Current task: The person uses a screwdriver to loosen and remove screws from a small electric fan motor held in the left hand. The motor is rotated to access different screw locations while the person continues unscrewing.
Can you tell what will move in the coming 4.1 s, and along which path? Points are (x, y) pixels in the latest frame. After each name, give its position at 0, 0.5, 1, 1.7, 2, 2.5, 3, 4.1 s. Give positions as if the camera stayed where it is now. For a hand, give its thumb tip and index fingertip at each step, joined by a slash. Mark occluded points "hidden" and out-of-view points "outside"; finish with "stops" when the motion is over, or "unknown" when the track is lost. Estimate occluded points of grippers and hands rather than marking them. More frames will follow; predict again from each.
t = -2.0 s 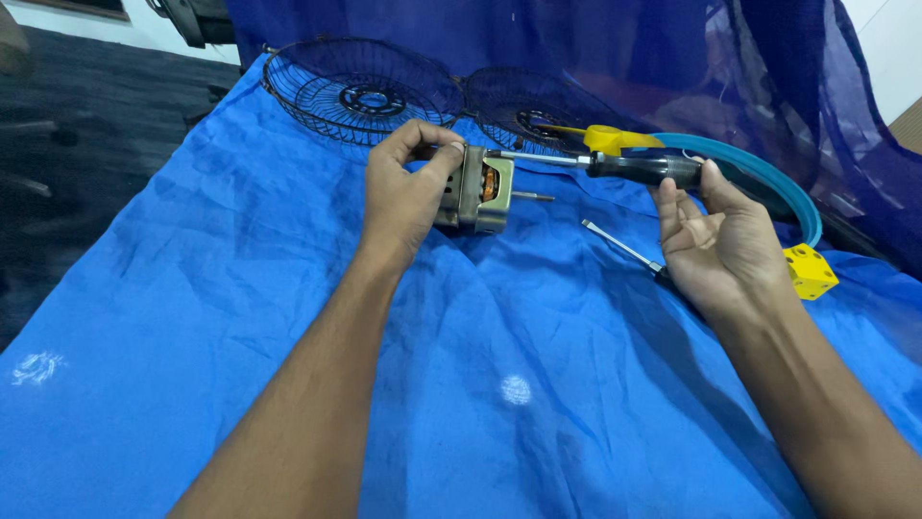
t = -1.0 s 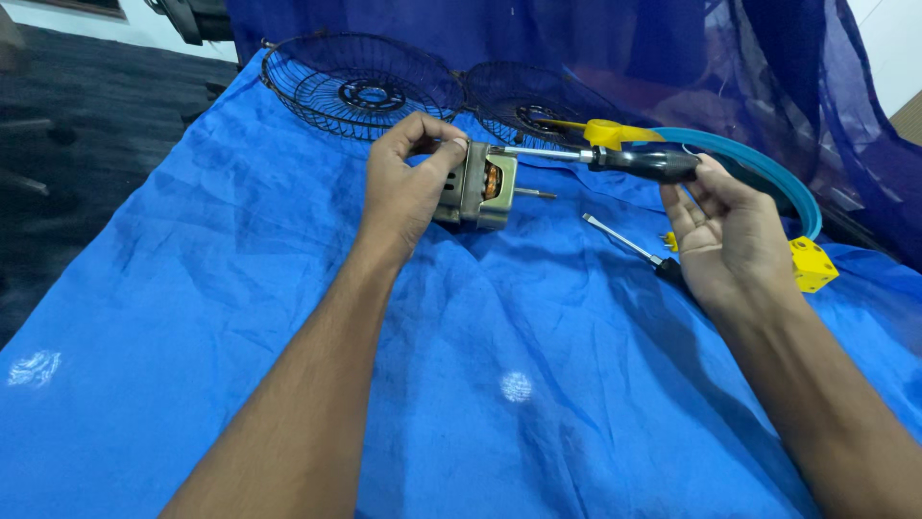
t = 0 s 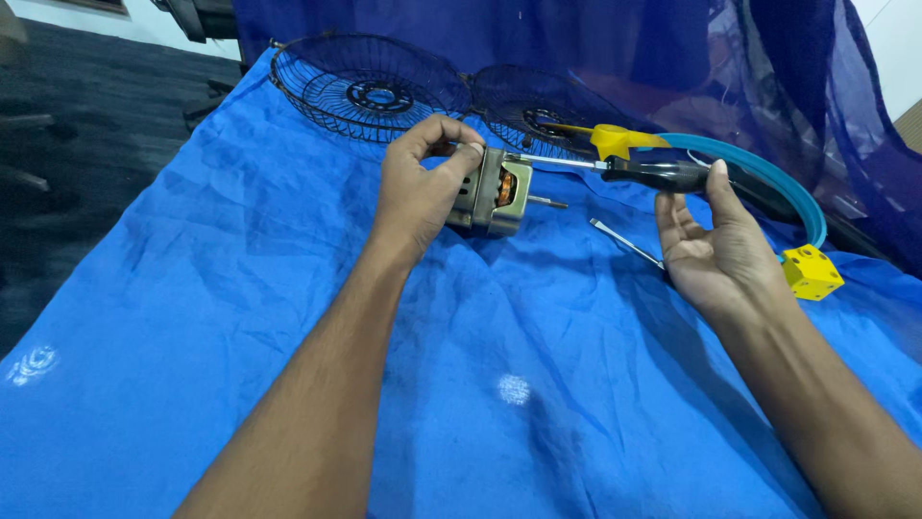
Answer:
right hand: (717, 169)/(698, 181) (717, 169)/(711, 174) (720, 164)/(711, 165) (711, 164)/(704, 169) (710, 163)/(702, 159) (702, 179)/(705, 160) (724, 161)/(714, 165) (696, 187)/(694, 185)

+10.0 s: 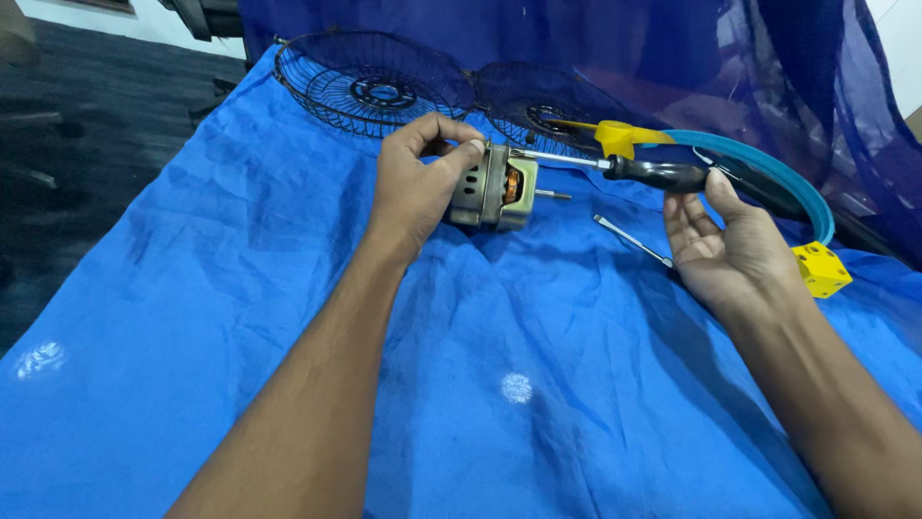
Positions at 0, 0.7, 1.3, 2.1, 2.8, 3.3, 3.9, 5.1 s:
black-handled screwdriver: (621, 169) (625, 170) (620, 205) (626, 184) (625, 189) (628, 186) (632, 196) (634, 188)
right hand: (717, 170)/(706, 172) (728, 167)/(708, 179) (684, 169)/(670, 175) (684, 168)/(660, 193) (696, 193)/(673, 195) (697, 179)/(666, 196) (693, 193)/(664, 196) (677, 204)/(665, 171)

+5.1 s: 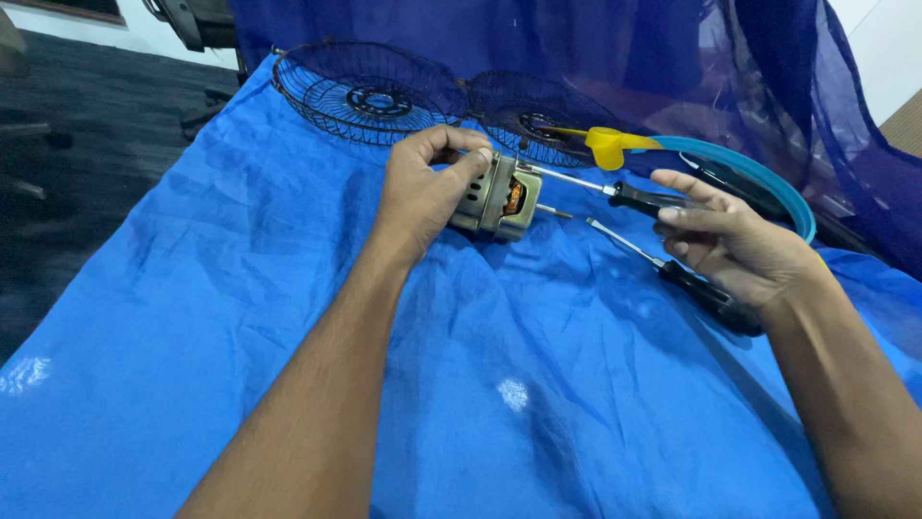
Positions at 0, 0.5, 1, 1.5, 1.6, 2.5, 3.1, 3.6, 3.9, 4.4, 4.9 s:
right hand: (670, 209)/(657, 178) (673, 207)/(662, 177) (677, 185)/(661, 176) (677, 188)/(656, 179) (684, 210)/(672, 179) (675, 202)/(652, 208) (681, 195)/(658, 189) (678, 188)/(659, 182) (684, 173)/(656, 202) (680, 211)/(660, 196) (685, 207)/(673, 182)

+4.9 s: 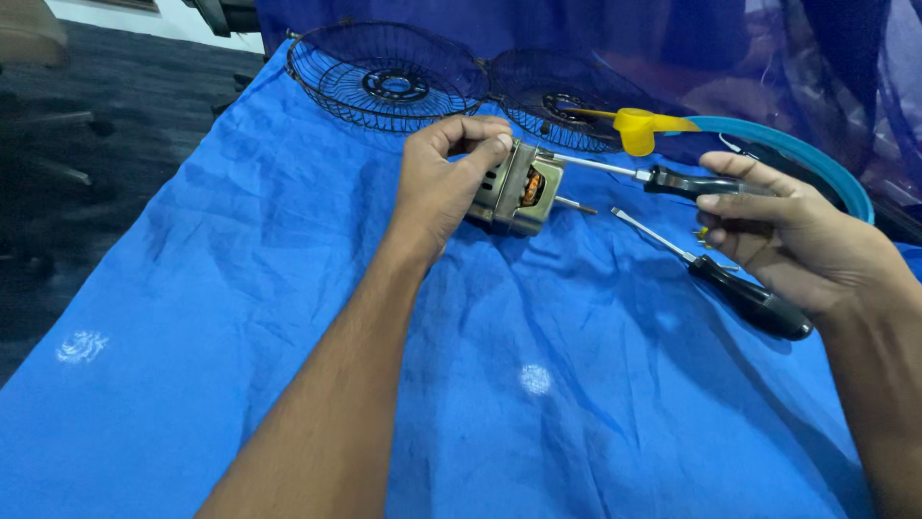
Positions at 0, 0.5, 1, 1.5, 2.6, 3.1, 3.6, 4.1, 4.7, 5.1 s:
black-handled screwdriver: (661, 180) (661, 184) (668, 179) (663, 179) (657, 185) (657, 186) (664, 186) (663, 196) (663, 186) (662, 199)
right hand: (727, 199)/(714, 172) (714, 205)/(712, 176) (733, 184)/(721, 159) (736, 180)/(712, 171) (720, 179)/(703, 170) (722, 174)/(704, 180) (745, 185)/(715, 198) (727, 185)/(692, 216) (727, 192)/(706, 187) (714, 170)/(682, 205)

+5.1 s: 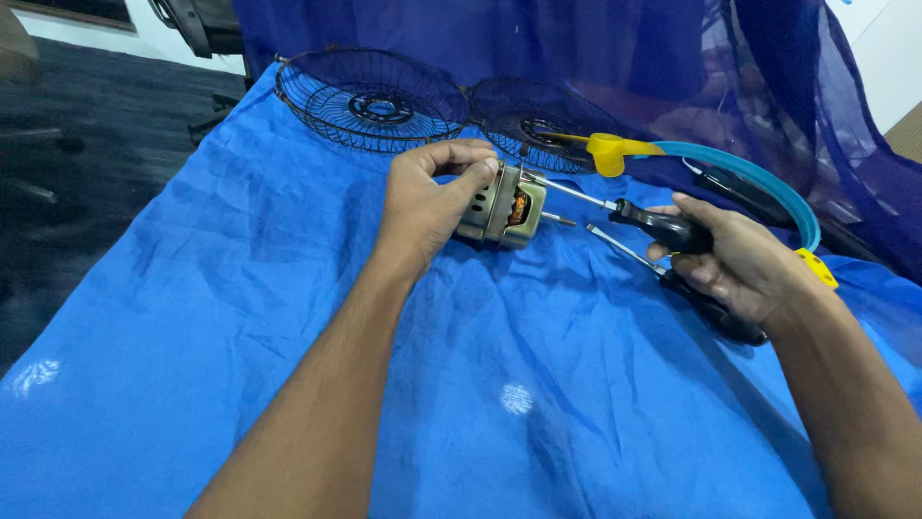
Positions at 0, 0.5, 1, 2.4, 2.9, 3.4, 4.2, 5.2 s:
black-handled screwdriver: (628, 213) (631, 200) (627, 202) (631, 205) (638, 195) (633, 206) stops
right hand: (673, 187)/(646, 219) (702, 175)/(662, 216) (682, 183)/(654, 208) (691, 211)/(676, 207) (701, 213)/(695, 196) (694, 221)/(676, 200) (687, 191)/(653, 213) (692, 183)/(661, 204)

